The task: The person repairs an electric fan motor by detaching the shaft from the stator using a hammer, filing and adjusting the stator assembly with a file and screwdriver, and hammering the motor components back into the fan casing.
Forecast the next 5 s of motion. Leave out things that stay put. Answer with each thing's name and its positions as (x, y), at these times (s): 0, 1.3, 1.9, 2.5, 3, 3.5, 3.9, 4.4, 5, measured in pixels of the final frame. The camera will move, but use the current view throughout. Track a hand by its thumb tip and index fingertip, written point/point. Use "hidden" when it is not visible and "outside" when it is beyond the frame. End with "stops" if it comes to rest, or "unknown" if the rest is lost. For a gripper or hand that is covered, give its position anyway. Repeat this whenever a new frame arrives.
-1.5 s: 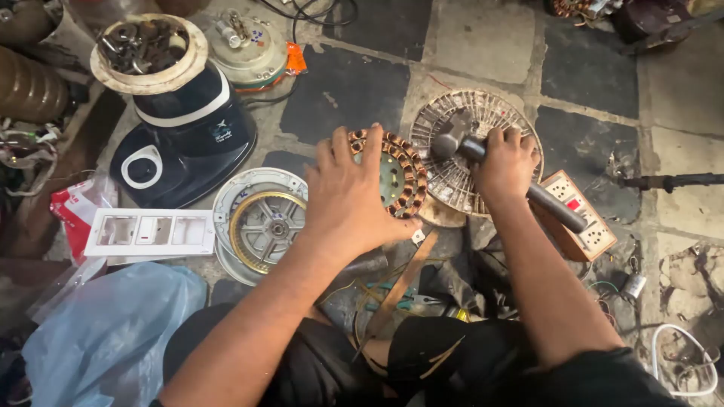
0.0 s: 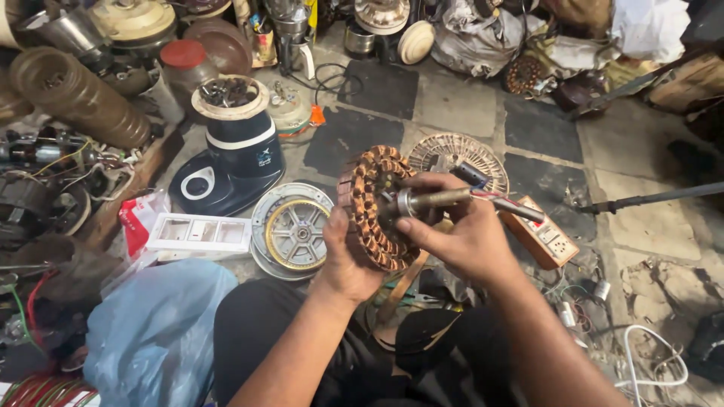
copper-wound fan stator with shaft: (382, 208) (398, 218) (430, 237) (444, 235) (450, 226) (497, 210) (501, 193) (481, 194) (439, 237)
left hand: (332, 214)/(395, 181) (364, 271)/(394, 157) (322, 206)/(384, 184) (479, 326)/(429, 196) (379, 212)/(407, 175) (328, 207)/(374, 205) (333, 208)/(374, 207) (417, 239)/(394, 165) (384, 195)/(451, 192)
right hand: (401, 227)/(410, 185) (424, 234)/(423, 189) (429, 244)/(439, 212) (469, 232)/(472, 197) (465, 223)/(472, 196) (492, 208)/(508, 183) (503, 197)/(523, 166) (487, 197)/(500, 165) (450, 244)/(459, 219)

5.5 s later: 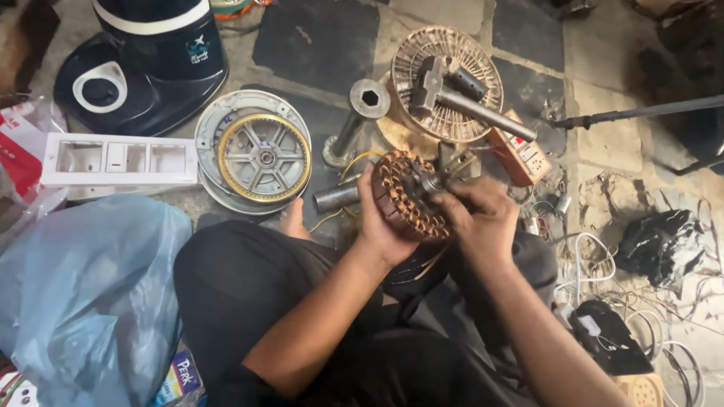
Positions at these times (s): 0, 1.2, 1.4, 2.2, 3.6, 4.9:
copper-wound fan stator with shaft: (412, 197) (408, 204) (417, 208) (379, 95) (386, 97) (386, 97)
left hand: (364, 165)/(420, 162) (363, 182)/(409, 181) (372, 182)/(416, 182) (331, 75)/(348, 76) (244, 58)/(246, 50) (221, 137)/(215, 123)
right hand: (437, 197)/(450, 186) (427, 211)/(436, 199) (452, 199)/(462, 194) (391, 61)/(393, 61) (422, 159)/(425, 145) (282, 185)/(265, 158)

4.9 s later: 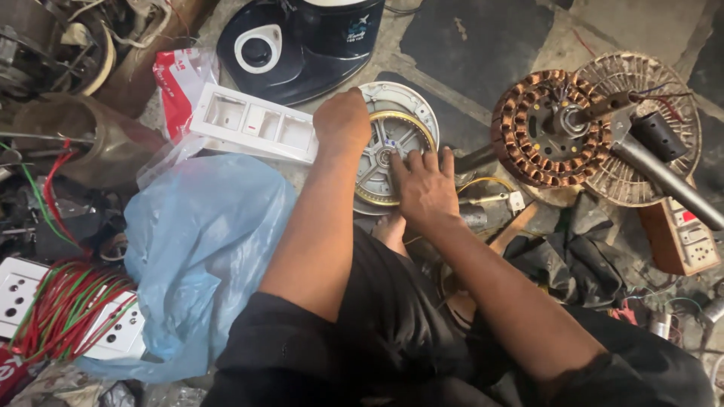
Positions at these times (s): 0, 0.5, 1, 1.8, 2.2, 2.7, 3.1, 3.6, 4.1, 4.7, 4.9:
copper-wound fan stator with shaft: (552, 129) (552, 129) (537, 124) (534, 129) (545, 137) (585, 155) stops
dark cloth rag: (566, 262) (566, 262) (566, 262) (566, 262) (566, 262) (566, 262) (577, 256) (548, 253) (582, 269) (555, 250) (540, 235)
left hand: (356, 119)/(355, 103) (357, 109)/(354, 90) (530, 172)/(527, 69) (522, 189)/(523, 75) (523, 191)/(524, 84) (350, 46)/(352, 58) (390, 99)/(382, 96) (529, 238)/(524, 231) (567, 267)/(559, 244) (573, 274)/(574, 279) (550, 232)/(546, 241)
right hand: (403, 186)/(394, 154) (456, 220)/(467, 197) (554, 153)/(597, 127) (556, 137)/(631, 87) (649, 204)/(662, 186) (606, 245)/(615, 243) (551, 257)/(558, 252) (542, 270)/(531, 258) (598, 270)/(557, 247) (581, 248)/(573, 239) (564, 250)/(544, 243)

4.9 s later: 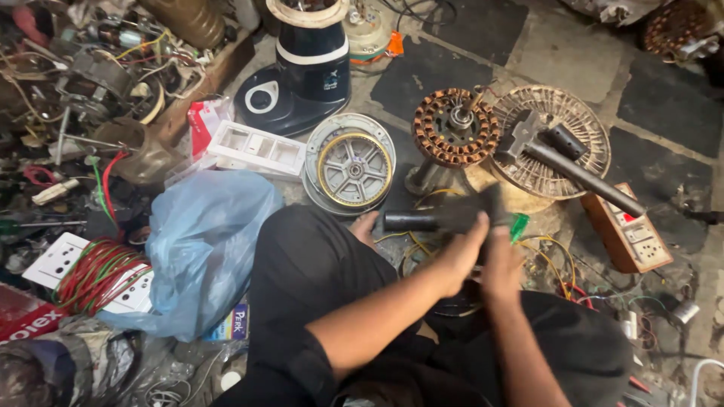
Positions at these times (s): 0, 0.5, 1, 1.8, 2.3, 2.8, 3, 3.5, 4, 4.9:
copper-wound fan stator with shaft: (457, 127) (457, 127) (463, 105) (422, 114) (404, 131) (413, 127) (403, 131) (369, 121) stops
dark cloth rag: (469, 220) (465, 231) (517, 192) (579, 208) (409, 114) (362, 116) (367, 92) (494, 205) (474, 204) (474, 204)
long rusty flat file: (443, 248) (443, 248) (443, 248) (443, 248) (443, 248) (443, 248) (443, 248) (443, 248) (456, 238) (507, 251)
left hand: (478, 219)/(487, 234) (457, 227)/(443, 226) (468, 94)/(460, 70) (376, 80)/(403, 85) (355, 95)/(382, 100) (380, 86)/(425, 91) (378, 94)/(413, 90) (342, 99)/(376, 85) (344, 103)/(368, 82) (337, 100)/(370, 90)
right hand: (496, 235)/(484, 235) (476, 257)/(486, 262) (535, 218)/(543, 208) (586, 234)/(585, 220) (415, 159)/(407, 146) (421, 141)/(418, 129) (415, 135)/(420, 119) (574, 229)/(589, 214) (433, 249)/(465, 242) (518, 235)/(502, 237)

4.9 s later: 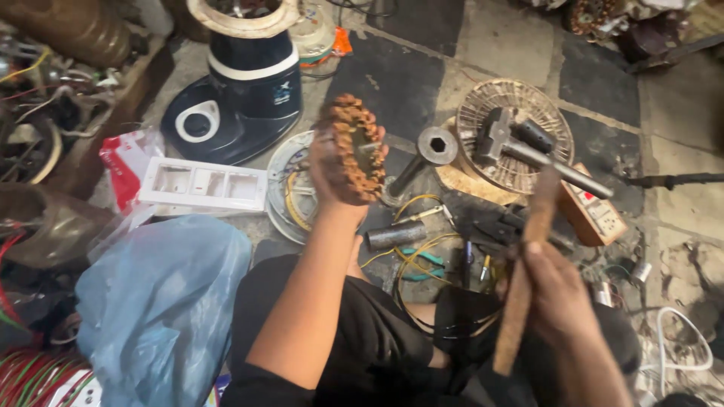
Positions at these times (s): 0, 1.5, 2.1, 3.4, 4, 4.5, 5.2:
copper-wound fan stator with shaft: (353, 149) (357, 144) (357, 144) (358, 150) (359, 150) (355, 145) (369, 149)
long rusty flat file: (527, 269) (403, 199) (416, 187) (413, 200) (411, 195) (437, 191) (422, 201)
left hand: (316, 125)/(352, 110) (325, 125)/(341, 101) (323, 129)/(342, 99) (326, 134)/(362, 136) (326, 135)/(355, 120) (324, 130)/(361, 136) (335, 136)/(377, 149)
right hand: (531, 248)/(510, 248) (409, 243)/(418, 193) (419, 232)/(433, 183) (424, 242)/(431, 194) (418, 240)/(424, 190) (439, 233)/(456, 184) (432, 241)/(437, 193)

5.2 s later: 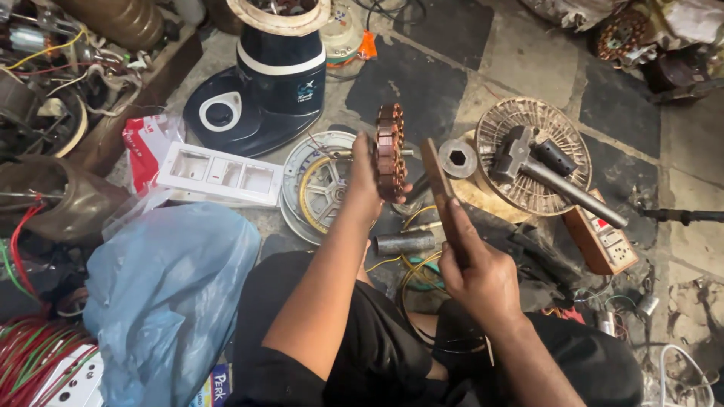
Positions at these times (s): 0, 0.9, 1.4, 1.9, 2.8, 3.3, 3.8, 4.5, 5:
copper-wound fan stator with shaft: (390, 151) (388, 153) (374, 150) (385, 153) (384, 152) (384, 155) (380, 153) (382, 150) (376, 147)
long rusty flat file: (443, 206) (459, 200) (486, 196) (440, 205) (459, 201) (473, 224) (432, 194) (476, 245) (449, 333)
left hand: (358, 135)/(398, 152) (358, 135)/(394, 149) (346, 117)/(390, 132) (356, 135)/(394, 149) (355, 132)/(396, 145) (353, 137)/(395, 147) (349, 136)/(387, 154) (349, 134)/(387, 147) (345, 130)/(371, 121)
right hand: (447, 247)/(457, 200) (452, 239)/(473, 193) (476, 239)/(503, 193) (443, 246)/(453, 198) (451, 244)/(476, 199) (463, 259)/(489, 216) (428, 236)/(446, 191) (464, 273)/(488, 230) (476, 296)/(481, 289)

